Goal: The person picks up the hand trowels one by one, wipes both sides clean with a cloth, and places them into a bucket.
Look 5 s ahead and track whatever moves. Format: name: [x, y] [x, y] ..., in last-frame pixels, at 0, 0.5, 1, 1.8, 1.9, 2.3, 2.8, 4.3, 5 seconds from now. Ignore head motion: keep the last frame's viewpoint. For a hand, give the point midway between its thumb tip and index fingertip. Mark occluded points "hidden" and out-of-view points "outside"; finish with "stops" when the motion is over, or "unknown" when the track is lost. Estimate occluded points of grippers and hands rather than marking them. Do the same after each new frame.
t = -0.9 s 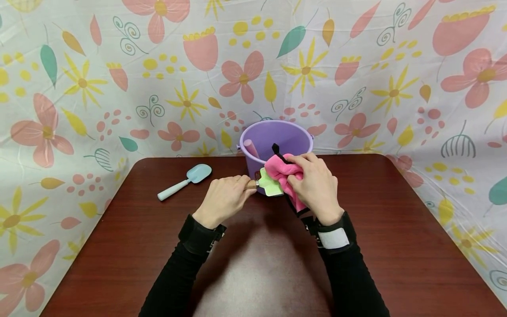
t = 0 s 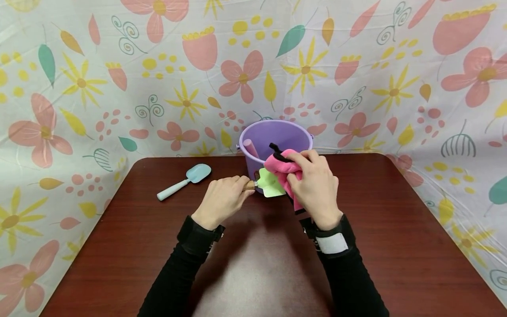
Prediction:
green trowel with wooden handle: [264, 183] [264, 184] [263, 185] [264, 180] [263, 179] [261, 179] [264, 170] [268, 169] [274, 177]
pink cloth with black trim: [286, 174] [269, 180] [273, 178] [296, 170] [295, 169] [279, 177] [268, 180] [307, 175] [301, 184]
left hand: [257, 190] [264, 191] [263, 190] [259, 187] [259, 187] [259, 185] [256, 186] [266, 180] [271, 187]
right hand: [297, 164] [279, 171] [283, 168] [308, 159] [307, 160] [288, 167] [279, 170] [314, 152] unknown

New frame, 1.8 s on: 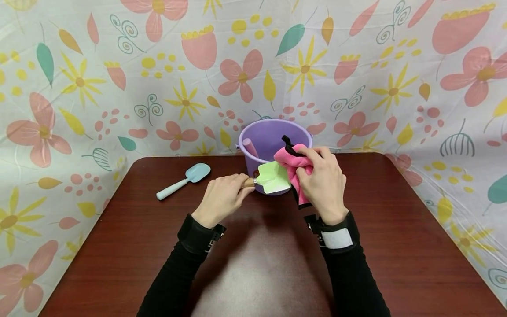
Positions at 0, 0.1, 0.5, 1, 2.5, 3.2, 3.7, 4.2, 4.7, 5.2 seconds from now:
green trowel with wooden handle: [263, 180] [262, 179] [261, 179] [263, 170] [268, 169] [274, 176] [272, 179] [268, 180] [267, 178] [271, 182]
pink cloth with black trim: [295, 169] [294, 169] [278, 177] [268, 180] [306, 174] [300, 184] [296, 191] [309, 179] [304, 183] [285, 197]
left hand: [258, 187] [258, 186] [258, 185] [256, 185] [266, 179] [270, 186] [266, 190] [262, 190] [263, 185] [265, 191]
right hand: [307, 158] [306, 159] [288, 166] [278, 170] [313, 152] unknown

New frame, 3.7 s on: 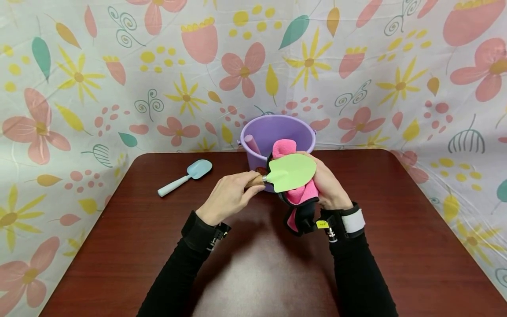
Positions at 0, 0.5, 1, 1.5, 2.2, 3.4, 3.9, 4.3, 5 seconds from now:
green trowel with wooden handle: [274, 177] [271, 177] [269, 176] [273, 180] [270, 181] [260, 164] [262, 167] [261, 171] [261, 173]
pink cloth with black trim: [299, 189] [313, 177] [308, 181] [288, 195] [300, 190] [287, 188] [286, 187] [298, 182] [310, 174]
left hand: [268, 188] [265, 188] [266, 183] [268, 189] [262, 192] [257, 174] [259, 178] [258, 182] [257, 184]
right hand: [300, 157] [315, 153] [308, 154] [291, 166] [298, 155] [290, 160] [289, 158] [299, 155] [316, 151]

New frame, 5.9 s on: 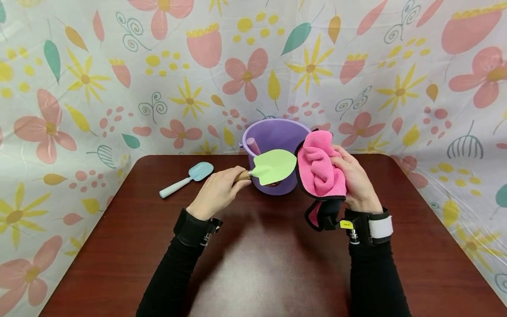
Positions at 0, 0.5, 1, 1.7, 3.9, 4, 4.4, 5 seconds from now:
green trowel with wooden handle: [259, 171] [254, 159] [257, 149] [268, 140] hidden hidden hidden hidden
pink cloth with black trim: [322, 173] [337, 174] [342, 181] [340, 192] [333, 209] stops
left hand: [256, 182] [251, 166] [255, 155] [271, 144] unknown
right hand: [332, 152] [344, 151] [348, 161] [346, 174] [339, 195] [339, 195] [340, 193] [344, 190]

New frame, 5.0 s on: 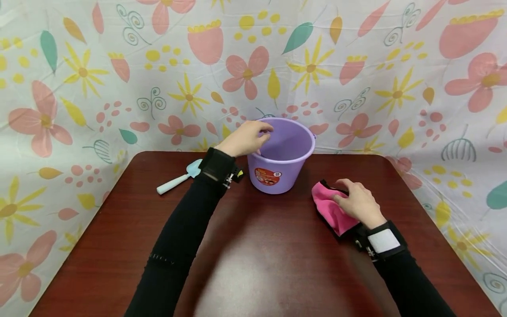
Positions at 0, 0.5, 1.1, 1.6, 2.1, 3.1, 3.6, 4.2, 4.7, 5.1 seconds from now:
light blue trowel with white handle: [188, 175] [187, 175] [187, 175] [188, 175] [187, 176] [194, 181] [213, 187] [246, 190] [256, 184] [258, 184]
pink cloth with black trim: [332, 209] [331, 208] [332, 208] [329, 208] [329, 204] [340, 193] [326, 191] [289, 185] [274, 189] [273, 190]
left hand: [279, 133] [230, 147] [191, 171] [189, 178] [190, 182] [198, 186] [214, 194] [247, 197] [260, 191] [261, 190]
right hand: [342, 189] [343, 190] [336, 192] [333, 196] [335, 194] [342, 184] [327, 178] [293, 172] [278, 174] [280, 177]

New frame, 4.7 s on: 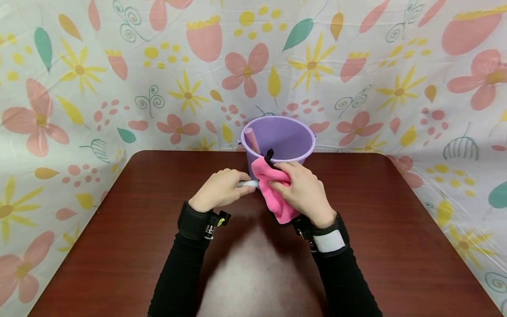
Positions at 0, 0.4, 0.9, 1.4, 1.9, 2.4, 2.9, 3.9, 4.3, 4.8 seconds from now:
pink cloth with black trim: [274, 188] [273, 189] [286, 186] [296, 184] [279, 187] [271, 189] [277, 186] [288, 184] [274, 187] [279, 187]
right hand: [279, 174] [281, 176] [293, 173] [305, 169] [289, 172] [280, 175] [289, 174] [297, 167] [282, 175] [290, 177]

